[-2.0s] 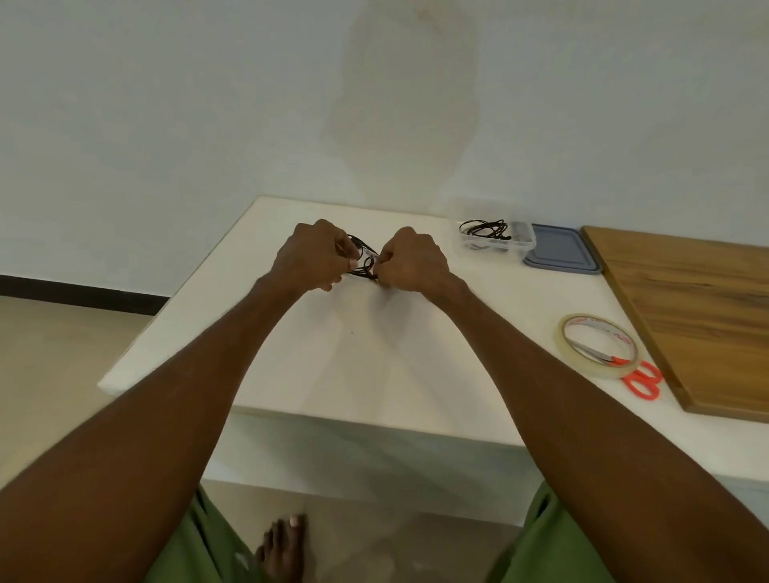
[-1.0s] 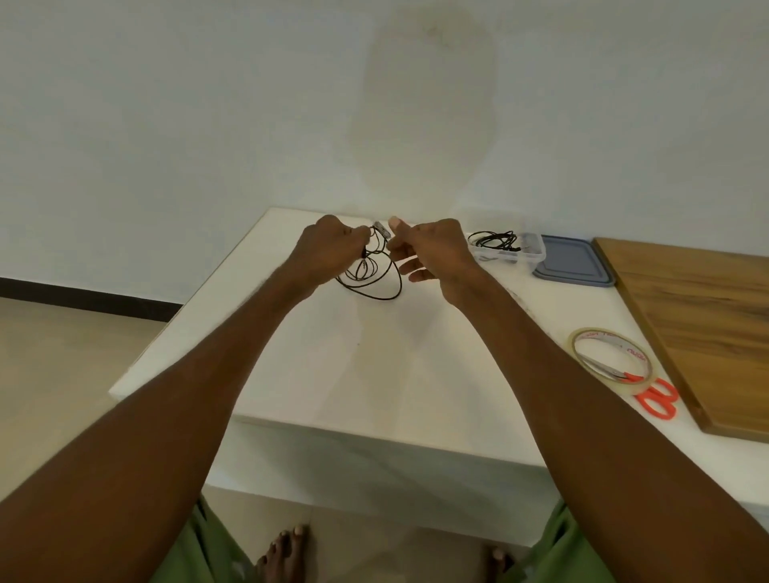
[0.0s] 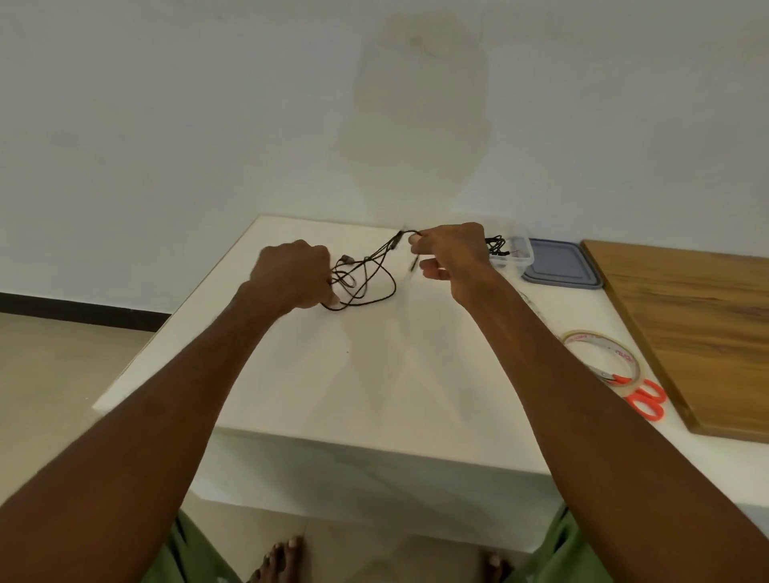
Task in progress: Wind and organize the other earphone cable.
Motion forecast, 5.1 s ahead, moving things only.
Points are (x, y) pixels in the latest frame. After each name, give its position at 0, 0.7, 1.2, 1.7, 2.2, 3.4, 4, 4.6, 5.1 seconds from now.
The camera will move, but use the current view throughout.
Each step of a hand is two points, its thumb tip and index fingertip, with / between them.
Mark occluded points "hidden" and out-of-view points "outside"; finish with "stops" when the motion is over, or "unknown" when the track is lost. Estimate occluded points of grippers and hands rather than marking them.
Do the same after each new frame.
black wired earphones: (364, 274) (391, 285) (342, 260) (362, 266) (366, 280) (353, 273) (420, 223) (380, 229) (385, 198)
left hand: (339, 295)/(324, 277) (417, 298)/(420, 302) (300, 215)/(319, 189) (365, 209)/(366, 208) (391, 245)/(386, 233) (374, 213)/(361, 230) (422, 276)/(426, 284) (332, 171)/(339, 179) (368, 195)/(368, 204)
right hand: (412, 244)/(414, 243) (406, 164)/(377, 168) (392, 209)/(401, 243) (383, 173)/(380, 199) (403, 226)/(401, 250) (382, 215)/(383, 233) (440, 144)/(410, 148) (410, 199)/(421, 225) (407, 186)/(394, 204)

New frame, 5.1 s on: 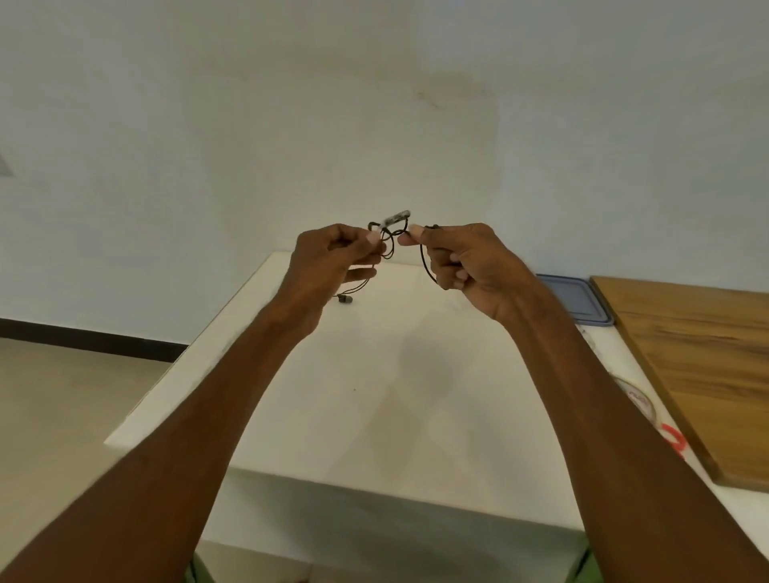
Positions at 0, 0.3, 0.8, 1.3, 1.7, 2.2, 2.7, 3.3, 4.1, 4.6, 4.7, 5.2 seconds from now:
black wired earphones: (392, 240) (406, 253) (412, 246) (398, 246) (392, 253) (391, 256) (404, 276) (384, 280) (387, 277) (384, 298) (388, 283) (389, 266)
left hand: (375, 237)/(376, 245) (402, 235)/(391, 236) (397, 254)/(401, 253) (371, 235)/(370, 233) (382, 241)/(389, 242) (348, 252)/(353, 243) (389, 264)/(383, 290) (371, 276)/(367, 283) (369, 254)/(357, 290) (376, 274)/(369, 296) (366, 272)/(366, 286) (373, 290)/(381, 290)
right hand: (413, 229)/(401, 245) (412, 235)/(410, 252) (433, 233)/(431, 246) (414, 234)/(413, 253) (395, 239)/(401, 260) (409, 236)/(416, 255) (410, 245)/(418, 276) (358, 282)/(372, 274) (393, 246)/(404, 261) (375, 279)/(381, 273) (386, 260)/(393, 260) (401, 248)/(410, 257)

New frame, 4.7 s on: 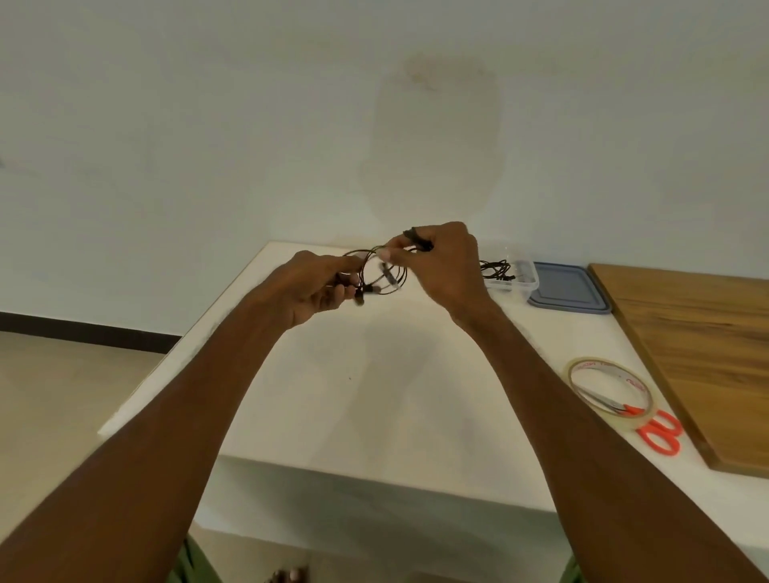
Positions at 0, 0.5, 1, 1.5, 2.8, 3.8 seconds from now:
black wired earphones: (383, 270) (384, 253) (379, 264) (388, 271) (373, 271) (389, 255)
left hand: (361, 259)/(361, 274) (368, 278)/(376, 278) (349, 236)/(355, 238) (361, 243)/(367, 272) (361, 233)/(380, 244) (399, 274)/(382, 286)
right hand: (381, 247)/(388, 247) (396, 235)/(405, 243) (398, 245)/(413, 270) (389, 240)/(401, 266) (381, 214)/(378, 257) (402, 237)/(403, 256)

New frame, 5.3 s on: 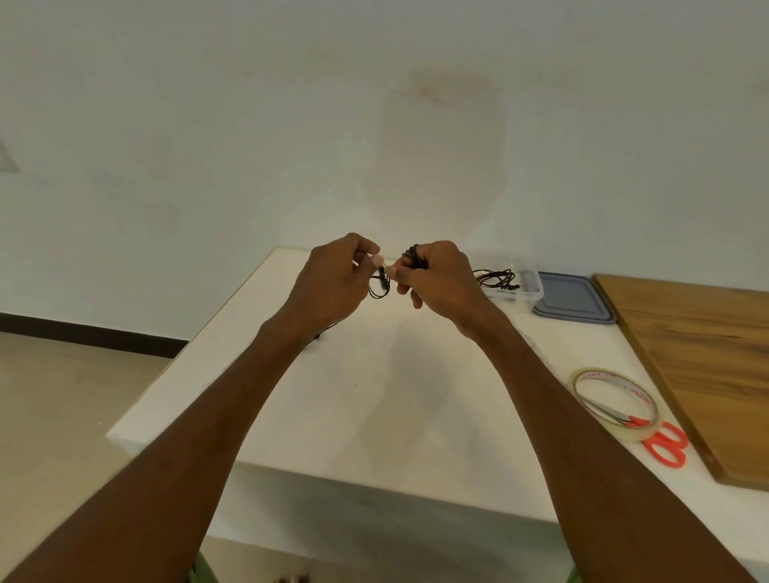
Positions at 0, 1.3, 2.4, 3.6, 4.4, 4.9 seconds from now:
black wired earphones: (386, 276) (367, 278) (366, 279) (381, 274) stops
left hand: (379, 253)/(376, 249) (367, 244)/(362, 271) (348, 264)/(344, 274) (359, 264)/(365, 276) (366, 263)/(376, 278) (355, 271)/(352, 279)
right hand: (392, 265)/(398, 280) (376, 277)/(384, 280) (371, 268)/(374, 275) (389, 262)/(393, 262) (392, 253)/(398, 262) (383, 246)/(396, 260)

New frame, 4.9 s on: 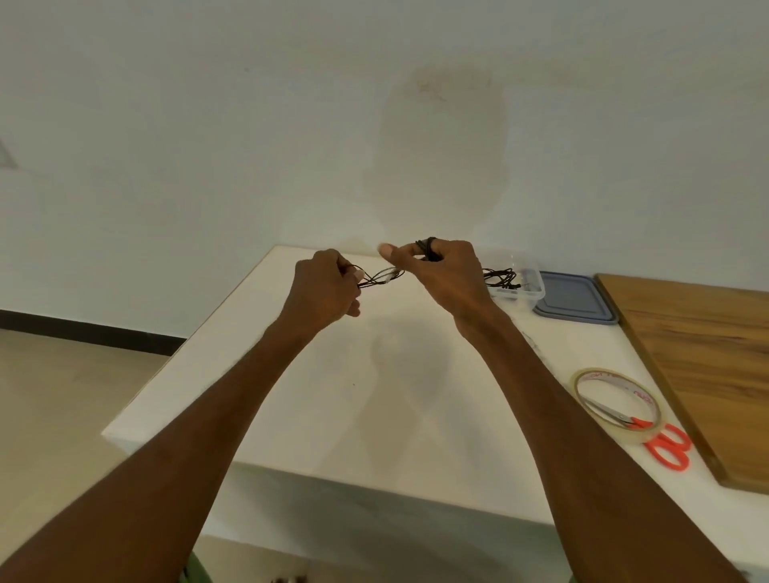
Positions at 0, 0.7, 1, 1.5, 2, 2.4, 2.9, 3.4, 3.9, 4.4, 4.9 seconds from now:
black wired earphones: (383, 274) (385, 286) (387, 288) (384, 287) (390, 273) (389, 257) (374, 270) (381, 300) (377, 284) (387, 288) (390, 273)
left hand: (354, 269)/(351, 277) (369, 276)/(364, 282) (371, 273)/(367, 279) (366, 267)/(369, 278) (360, 271)/(362, 277) (356, 289)/(372, 283) (342, 263)/(350, 247) (369, 279)/(372, 302) (341, 245)/(336, 272) (380, 237)/(359, 229) (379, 253)/(381, 258)
right hand: (382, 243)/(396, 258) (370, 301)/(396, 306) (371, 295)/(389, 296) (384, 273)/(393, 285) (391, 257)/(393, 268) (396, 239)/(387, 242) (385, 296)/(381, 287) (384, 298)/(376, 291) (397, 251)/(396, 268) (394, 247)/(392, 266) (391, 237)/(395, 297)

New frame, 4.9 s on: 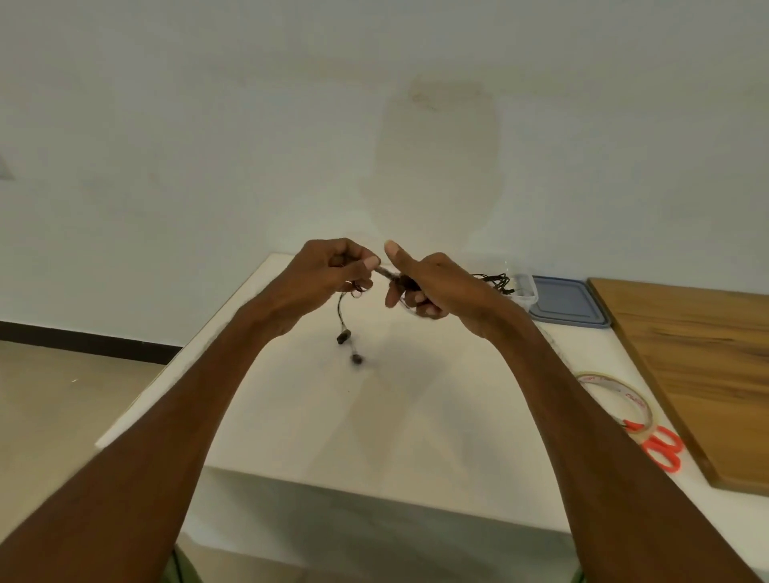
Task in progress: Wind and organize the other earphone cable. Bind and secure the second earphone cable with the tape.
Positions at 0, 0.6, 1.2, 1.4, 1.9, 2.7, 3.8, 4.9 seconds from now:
black wired earphones: (384, 280) (442, 256) (391, 258) (426, 266) (390, 302) (448, 339) (570, 453) (543, 447)
small strip of clear tape: hidden hidden hidden hidden hidden hidden (577, 542) (632, 474)
left hand: (373, 261)/(376, 266) (433, 307)/(438, 335) (369, 248)/(376, 287) (414, 282)/(422, 309) (385, 300)/(382, 291) (442, 321)/(459, 337) (567, 430)/(570, 444) (543, 424)/(544, 440)
right hand: (385, 245)/(389, 304) (448, 214)/(426, 210) (399, 221)/(398, 251) (435, 222)/(411, 233) (383, 257)/(387, 304) (429, 287)/(453, 299) (612, 521)/(609, 487) (638, 467)/(640, 465)

